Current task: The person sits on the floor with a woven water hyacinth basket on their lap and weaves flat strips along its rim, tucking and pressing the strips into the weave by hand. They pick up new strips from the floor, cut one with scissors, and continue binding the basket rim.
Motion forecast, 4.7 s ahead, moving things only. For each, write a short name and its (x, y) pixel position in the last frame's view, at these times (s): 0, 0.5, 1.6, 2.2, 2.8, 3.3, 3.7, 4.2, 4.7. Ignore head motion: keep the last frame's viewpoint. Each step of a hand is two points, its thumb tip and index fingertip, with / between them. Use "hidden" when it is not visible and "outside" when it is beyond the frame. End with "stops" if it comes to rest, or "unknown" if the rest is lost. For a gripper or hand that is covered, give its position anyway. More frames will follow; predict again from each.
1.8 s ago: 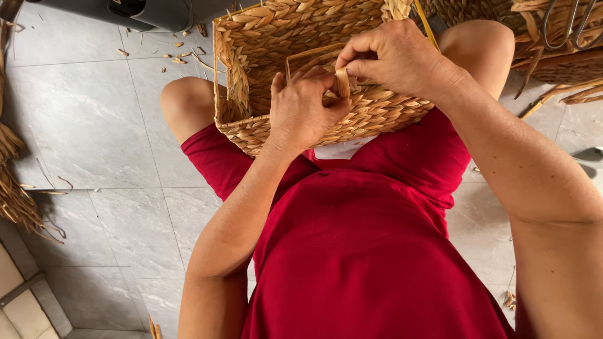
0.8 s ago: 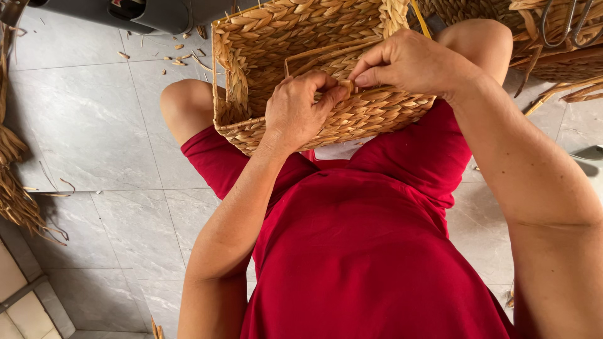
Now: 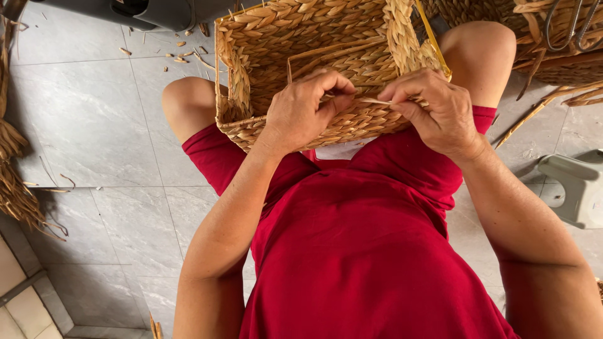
short water hyacinth binding strip: (373, 101) (347, 64) (354, 87) (356, 89) (359, 92) (371, 93) (367, 96) (366, 99) hidden
left hand: (351, 102)/(347, 92) (354, 90)/(348, 90) (361, 105)/(348, 96) (352, 86)/(349, 89) (354, 88)/(349, 90) (357, 85)/(354, 91) (356, 87)/(356, 93) (355, 91)/(357, 87) (345, 103)/(356, 97)
right hand: (388, 101)/(397, 100) (350, 51)/(353, 45) (362, 79)/(360, 72) (364, 82)/(360, 76) (362, 92)/(364, 82) (381, 95)/(388, 82) (376, 99)/(380, 93) (375, 102)/(378, 102) (360, 98)/(367, 96)

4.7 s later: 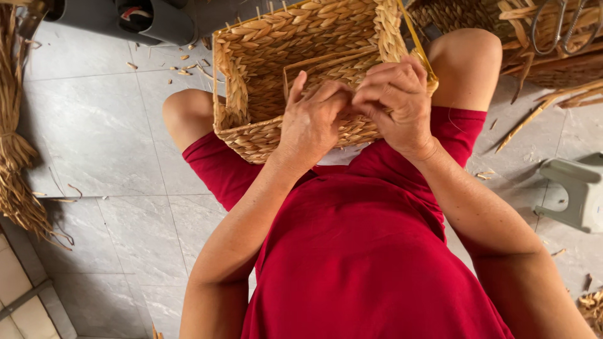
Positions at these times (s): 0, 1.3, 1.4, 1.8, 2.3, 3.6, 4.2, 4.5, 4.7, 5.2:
woven water hyacinth basket: (322, 77) (310, 107) (309, 107) (310, 117) stops
short water hyacinth binding strip: hidden (348, 74) (349, 76) (347, 97) (349, 97) (352, 104) stops
left hand: (338, 109)/(348, 103) (324, 124)/(310, 97) (326, 121)/(313, 103) (323, 132)/(320, 114) (317, 128)/(330, 114) (323, 138)/(317, 139) (299, 150)/(292, 154) (304, 149)/(303, 146) (306, 147)/(303, 144) (314, 139)/(311, 141)
right hand: (352, 104)/(359, 101) (338, 74)/(344, 77) (338, 77)/(343, 81) (339, 96)/(345, 100) (341, 100)/(350, 102) (354, 99)/(360, 99) stops

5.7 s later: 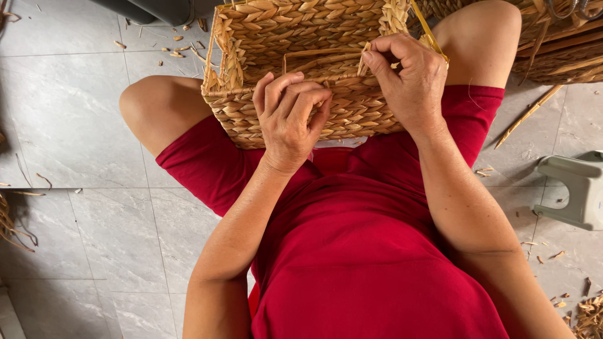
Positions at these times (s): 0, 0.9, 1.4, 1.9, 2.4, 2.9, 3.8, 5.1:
short water hyacinth binding strip: (364, 58) (370, 64) (369, 64) (370, 63) (365, 70) (367, 77) hidden (372, 76)
left hand: (326, 92)/(325, 95) (331, 86)/(323, 84) (322, 87)/(319, 69) (334, 81)/(343, 69) (337, 92)/(350, 81) (342, 93)/(348, 87) (348, 88)/(342, 79) (353, 79)/(345, 74)
right hand: (366, 51)/(373, 53) (339, 74)/(327, 75) (362, 73)/(350, 68) (359, 70)/(351, 67) (352, 66)/(348, 69) (347, 69)/(341, 73) unknown

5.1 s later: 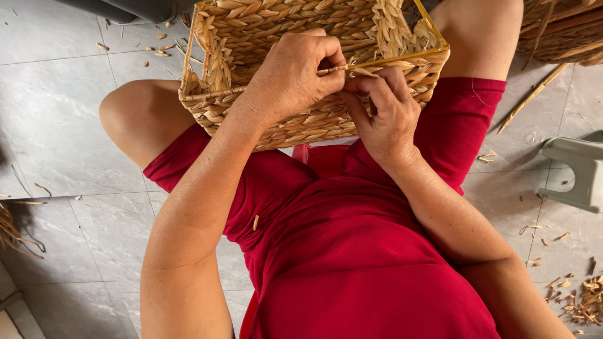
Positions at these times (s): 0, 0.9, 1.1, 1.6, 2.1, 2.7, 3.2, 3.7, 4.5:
short water hyacinth binding strip: (360, 73) (348, 69) (347, 67) (348, 67) (347, 67) (345, 72) stops
left hand: (341, 75)/(333, 70) (342, 76)/(334, 70) (339, 76)/(330, 70) (338, 75)/(334, 74) (337, 77)/(336, 74) (327, 65)/(340, 67) (337, 74)/(346, 67) (339, 75)/(342, 76) (335, 72)/(342, 71)
right hand: (342, 92)/(356, 85) (354, 85)/(361, 82) (355, 82)/(362, 79) (356, 77)/(361, 75) (352, 86)/(355, 74) (347, 107)/(347, 72) (346, 107)/(346, 76) (364, 88)/(380, 75) (347, 74)/(360, 74)

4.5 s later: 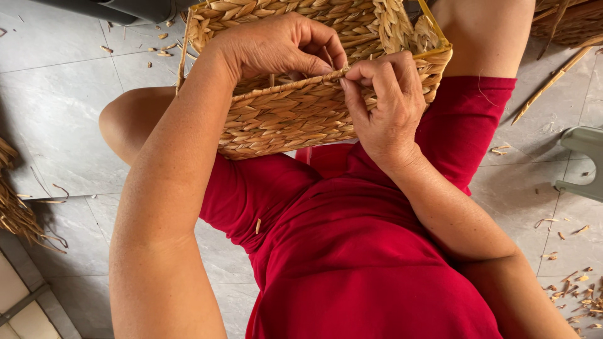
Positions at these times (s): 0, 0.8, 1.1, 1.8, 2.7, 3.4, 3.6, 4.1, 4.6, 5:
woven water hyacinth basket: (311, 66) (307, 68) (309, 63) (315, 62) (312, 60) (306, 51) (304, 46) (310, 48) (309, 54) (309, 54)
long flat water hyacinth strip: hidden hidden (305, 34) (305, 34) (305, 34) (305, 34) (307, 30) outside (356, 72) (364, 127)
left hand: (332, 75)/(340, 73) (325, 69)/(333, 64) (336, 79)/(342, 68) (334, 71)/(328, 71) (330, 92)/(331, 87) (365, 141)/(366, 135) (365, 137)/(364, 131) (366, 70)/(360, 61) (356, 90)/(370, 76) (349, 139)/(355, 127)
right hand: (344, 76)/(357, 77) (362, 80)/(373, 80) (358, 89)/(362, 85) (449, 55)/(448, 51) (541, 56)/(541, 47) (303, 85)/(321, 64) (301, 90)/(311, 83) (479, 11)/outside (465, 148)/(456, 129) (583, 139)/(589, 134)

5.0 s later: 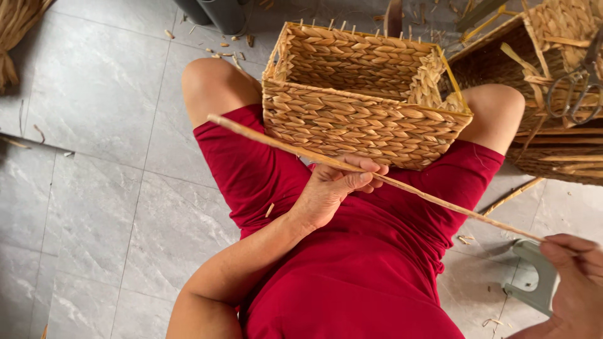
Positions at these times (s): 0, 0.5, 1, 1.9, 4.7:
woven water hyacinth basket: (362, 98) (362, 98) (357, 100) (339, 99) (362, 101)
long flat water hyacinth strip: (372, 175) (540, 245) (499, 220) (430, 177) (388, 57)
left hand: (364, 175)/(373, 167) (375, 191)/(383, 181) (387, 123)/(389, 117) (333, 100)/(334, 91) (382, 120)/(376, 118)
right hand: (536, 245)/(541, 242) (597, 263)/outside (465, 154)/(471, 154) (352, 125)/(354, 108) (461, 32)/(452, 46)

